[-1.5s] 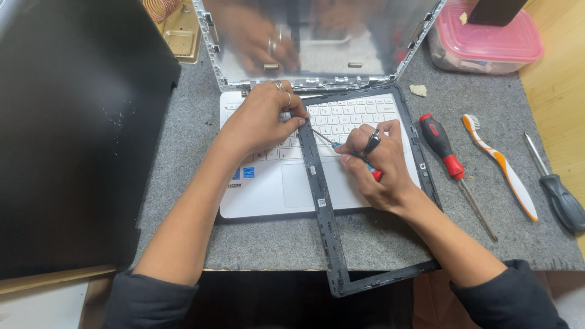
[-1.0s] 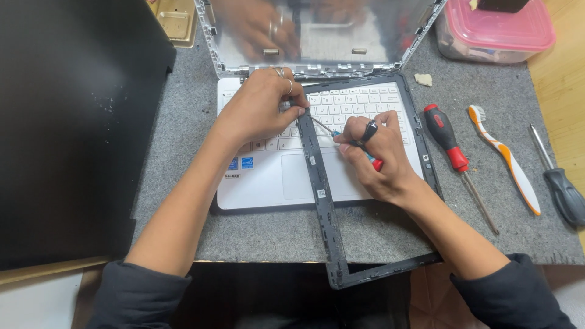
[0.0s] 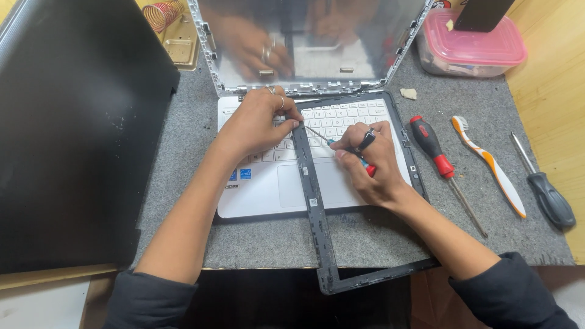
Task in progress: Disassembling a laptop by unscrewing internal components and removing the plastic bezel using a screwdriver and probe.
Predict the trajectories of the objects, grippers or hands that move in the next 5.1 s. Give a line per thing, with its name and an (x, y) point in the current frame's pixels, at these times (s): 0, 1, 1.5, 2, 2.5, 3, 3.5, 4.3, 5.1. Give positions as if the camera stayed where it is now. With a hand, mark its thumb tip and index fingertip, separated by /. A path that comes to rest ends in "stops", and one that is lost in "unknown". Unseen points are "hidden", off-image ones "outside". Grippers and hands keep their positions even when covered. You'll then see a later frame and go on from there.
small teal and red screwdriver: (337, 147) (352, 139) stops
left hand: (292, 122)/(297, 121) (288, 127)/(290, 120) (293, 121)/(290, 126) (291, 131)/(291, 128) (283, 109)/(283, 119) (294, 125)/(293, 121) (283, 129)/(284, 123) (291, 120)/(289, 121) (274, 119)/(282, 111)
right hand: (343, 151)/(341, 152) (357, 144)/(348, 144) (358, 144)/(347, 143) (354, 142)/(345, 141) stops

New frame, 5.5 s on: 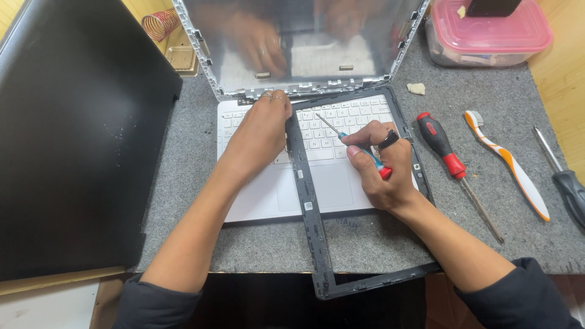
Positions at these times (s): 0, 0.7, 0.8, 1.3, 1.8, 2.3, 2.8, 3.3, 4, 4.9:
small teal and red screwdriver: (350, 143) (348, 144) (349, 143) (348, 144) (348, 142) (342, 146) (341, 146) (341, 144) (328, 154) (327, 156)
left hand: (275, 119)/(282, 118) (283, 127)/(287, 118) (280, 126)/(284, 117) (271, 113)/(275, 112) (276, 93)/(268, 117) (264, 104)/(264, 120) (268, 94)/(264, 107) (238, 101)/(240, 112) (279, 128)/(285, 112) (278, 129)/(283, 113)
right hand: (355, 144)/(345, 143) (353, 145)/(344, 143) (352, 146)/(344, 144) (353, 146)/(345, 145) (352, 146)/(344, 145) (343, 151)/(339, 145) (341, 154)/(337, 146) (340, 151)/(336, 143) (325, 159)/(329, 155) (323, 156)/(326, 156)

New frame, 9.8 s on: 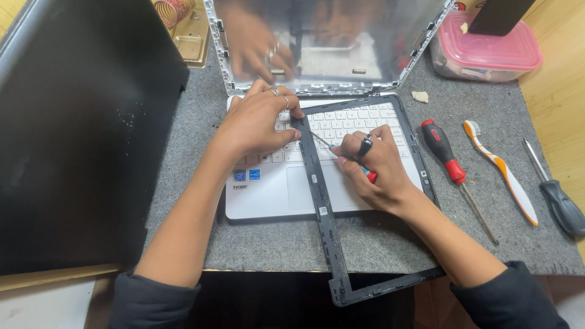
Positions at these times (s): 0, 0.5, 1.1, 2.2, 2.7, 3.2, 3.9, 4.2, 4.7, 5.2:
small teal and red screwdriver: (340, 154) (364, 132) (369, 130) (360, 140) (360, 141) (358, 143) (359, 147) (372, 138) (370, 138) (374, 134)
left hand: (294, 136)/(298, 122) (297, 135)/(306, 120) (297, 135)/(313, 124) (299, 135)/(313, 134) (300, 132)/(304, 122) (305, 123)/(312, 120) (319, 117)/(320, 118) (314, 109)/(320, 108) (308, 113)/(311, 115) (302, 101)/(294, 121)
right hand: (341, 158)/(340, 161) (371, 139)/(361, 134) (381, 133)/(368, 126) (370, 141)/(358, 136) (371, 143)/(360, 137) (368, 144)/(357, 138) (370, 151)/(355, 143) (393, 137)/(373, 134) (393, 129)/(373, 128) (394, 131)/(375, 127)

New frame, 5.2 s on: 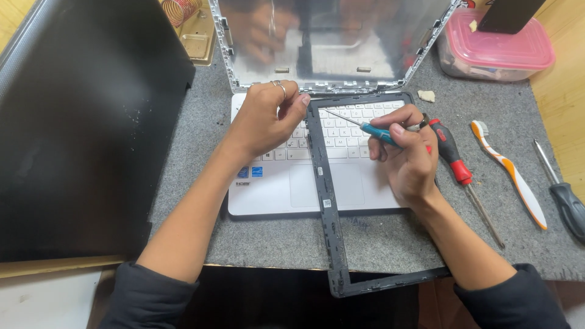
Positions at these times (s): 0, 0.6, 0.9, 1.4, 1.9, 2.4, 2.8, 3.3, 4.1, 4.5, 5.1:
small teal and red screwdriver: (376, 132) (419, 191) (361, 245) (357, 251) (361, 246) (362, 241) (363, 243) (363, 244) (362, 244) (358, 240) (360, 239)
left hand: (304, 98)/(296, 118) (322, 161)/(331, 122) (320, 159)/(327, 118) (329, 194)/(329, 115) (328, 195)/(327, 115) (327, 195)/(327, 117) stops
right hand: (395, 128)/(376, 124) (419, 194)/(408, 175) (363, 250)/(353, 236) (360, 259)/(348, 244) (367, 252)/(352, 241) (368, 243)/(353, 232) stops

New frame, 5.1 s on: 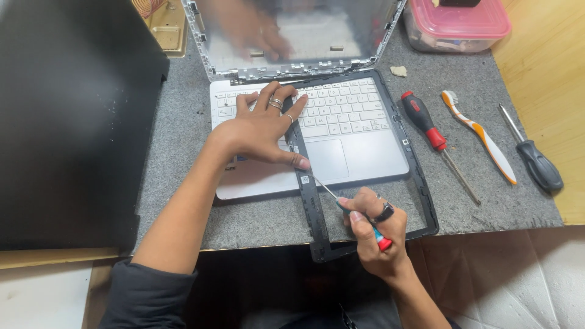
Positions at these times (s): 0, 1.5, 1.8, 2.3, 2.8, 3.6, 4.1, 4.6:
right hand: (357, 213)/(340, 206) (353, 214)/(337, 207) (353, 211)/(338, 205) (351, 216)/(337, 211) (352, 219)/(339, 214) (352, 221)/(339, 215) (355, 224)/(341, 218) (351, 216)/(338, 213)

